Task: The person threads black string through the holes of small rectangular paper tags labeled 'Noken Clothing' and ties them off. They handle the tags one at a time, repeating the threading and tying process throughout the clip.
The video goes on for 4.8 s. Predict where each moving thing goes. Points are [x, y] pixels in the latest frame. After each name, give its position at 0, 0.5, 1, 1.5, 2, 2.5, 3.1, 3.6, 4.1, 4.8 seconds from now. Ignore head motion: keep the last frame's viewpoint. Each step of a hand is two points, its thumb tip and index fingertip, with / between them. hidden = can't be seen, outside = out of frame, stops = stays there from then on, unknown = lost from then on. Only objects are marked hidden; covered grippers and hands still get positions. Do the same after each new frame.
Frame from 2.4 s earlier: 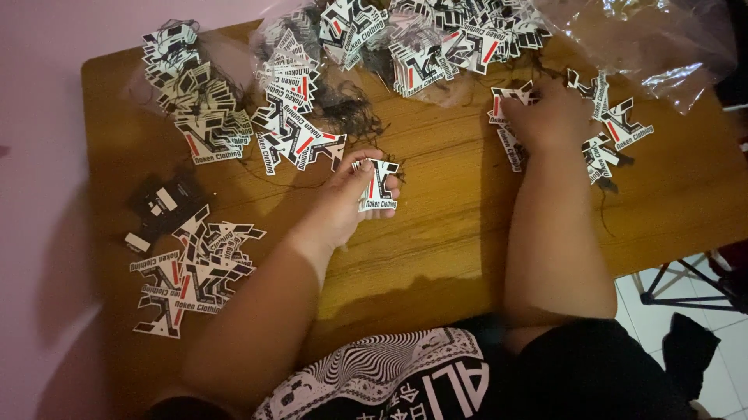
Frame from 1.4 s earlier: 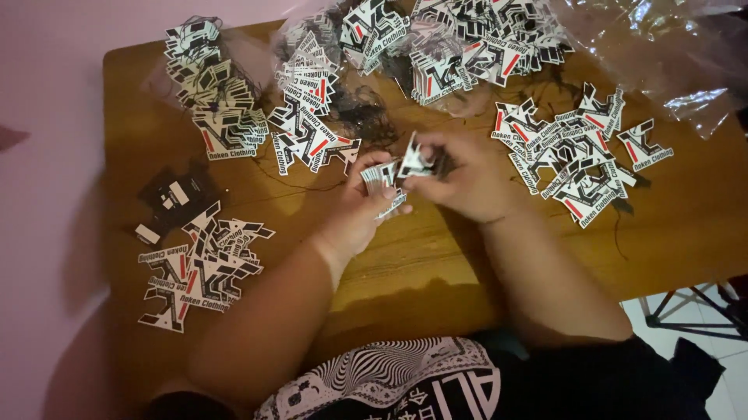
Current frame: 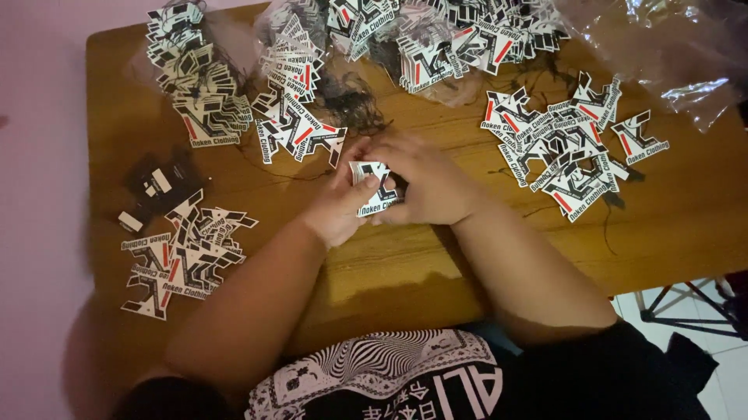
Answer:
stack of Noken Clothing tags: [373, 188] [369, 205] [356, 210] [351, 208] [342, 209] [331, 182] [326, 163] [331, 164] [345, 168] [374, 185]
Noken Clothing tag with string: [376, 188] [370, 204] [357, 209] [351, 207] [341, 207] [326, 182] [323, 166] [329, 162] [345, 167] hidden
Noken Clothing tag with string: hidden hidden hidden hidden hidden hidden hidden [528, 92] [482, 114] [403, 178]
left hand: [374, 177]/[370, 140] [357, 194]/[381, 145] [335, 199]/[385, 148] [331, 195]/[372, 148] [321, 197]/[345, 165] [300, 170]/[322, 149] [301, 159]/[308, 132] [309, 158]/[320, 132] [332, 163]/[333, 137] [391, 203]/[376, 162]
right hand: [367, 229]/[361, 158] [394, 205]/[363, 163] [379, 201]/[364, 191] [408, 164]/[401, 171] [397, 141]/[401, 163] [409, 148]/[416, 143] [498, 115]/[520, 91] [515, 103]/[544, 65] [488, 86]/[492, 98] [397, 158]/[400, 150]

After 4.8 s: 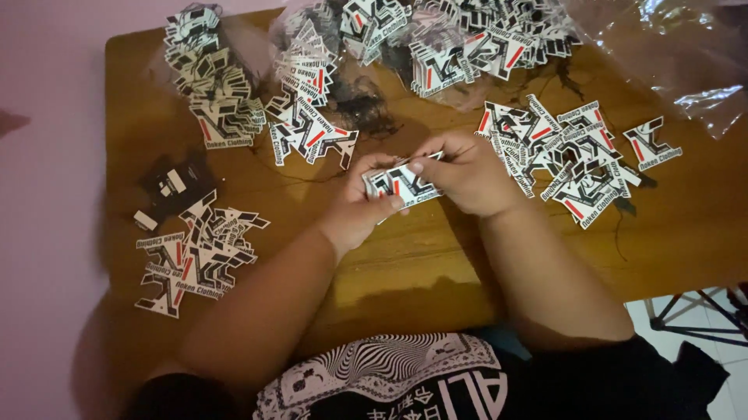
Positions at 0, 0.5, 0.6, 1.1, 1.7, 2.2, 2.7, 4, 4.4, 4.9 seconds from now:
stack of Noken Clothing tags: [386, 188] [378, 187] [379, 188] [385, 198] [388, 213] [389, 210] [382, 199] [349, 172] [360, 169] [375, 181]
Noken Clothing tag with string: [415, 181] [396, 181] [391, 184] [393, 196] [389, 212] [390, 207] [384, 194] [349, 175] [361, 168] [377, 180]
Noken Clothing tag with string: hidden hidden hidden hidden hidden hidden hidden [480, 163] [476, 162] [460, 160]
left hand: [402, 206]/[388, 164] [386, 190]/[378, 156] [383, 189]/[376, 155] [397, 190]/[386, 159] [404, 217]/[402, 173] [398, 208]/[403, 177] [376, 176]/[389, 166] [308, 156]/[344, 155] [329, 156]/[347, 139] [355, 171]/[365, 144]
right hand: [409, 161]/[413, 153] [403, 180]/[395, 143] [403, 184]/[391, 149] [404, 197]/[392, 168] [408, 200]/[396, 190] [413, 183]/[411, 179] [416, 155]/[412, 156] [538, 74]/[525, 90] [489, 156]/[468, 138] [466, 161]/[452, 145]

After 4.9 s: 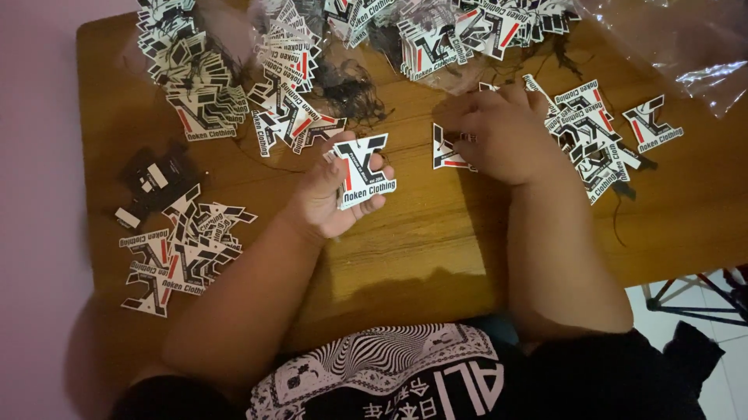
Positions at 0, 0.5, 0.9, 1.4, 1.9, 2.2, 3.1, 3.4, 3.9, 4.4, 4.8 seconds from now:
stack of Noken Clothing tags: [362, 171] [359, 166] [361, 165] [356, 162] [369, 166] [373, 186] [361, 202] [362, 172] stops
Noken Clothing tag with string: [451, 147] [442, 140] [434, 128] [401, 153] [385, 163] [380, 189] [362, 202] [363, 171] stops
Noken Clothing tag with string: hidden hidden hidden [493, 101] [493, 101] [493, 101] [493, 101] [493, 101] [493, 101] [456, 109] [456, 113]
left hand: [341, 162]/[351, 132] [342, 153]/[350, 130] [357, 158]/[354, 131] [385, 191]/[355, 148] [387, 192]/[372, 156] [387, 199]/[380, 159] [329, 204]/[353, 172] [340, 164]/[347, 142] [359, 157]/[357, 144] stops
right hand: [459, 148]/[444, 131] [447, 142]/[444, 129] [438, 132]/[444, 128] [427, 142]/[423, 145] [396, 165]/[396, 167] [400, 155]/[395, 158] [402, 155]/[401, 150] [508, 91]/[504, 92] [497, 108]/[527, 72] [475, 96]/[486, 91] [489, 78]/[499, 67]

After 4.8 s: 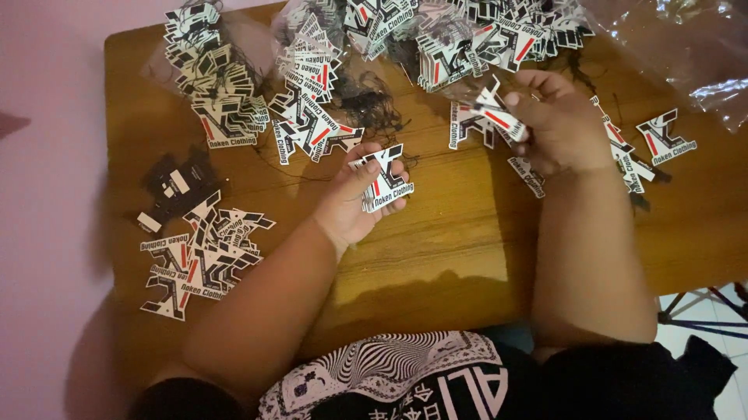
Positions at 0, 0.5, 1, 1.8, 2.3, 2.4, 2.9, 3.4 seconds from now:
stack of Noken Clothing tags: [381, 178] [380, 185] [385, 182] [386, 182] [390, 192] [394, 195] [398, 196] [397, 190]
Noken Clothing tag with string: [497, 112] [408, 163] [400, 173] [394, 181] [393, 193] [397, 196] [402, 196] [401, 189]
left hand: [378, 166]/[375, 153] [397, 185]/[383, 153] [402, 184]/[387, 155] [401, 181]/[390, 154] [407, 190]/[392, 147] [412, 200]/[400, 152] [409, 207]/[397, 149] [405, 207]/[386, 176]
right hand: [507, 92]/[516, 81] [419, 174]/[412, 143] [402, 186]/[415, 175] [400, 190]/[413, 184] [393, 247]/[380, 160] [393, 232]/[378, 158] [393, 222]/[382, 163] [402, 203]/[388, 165]

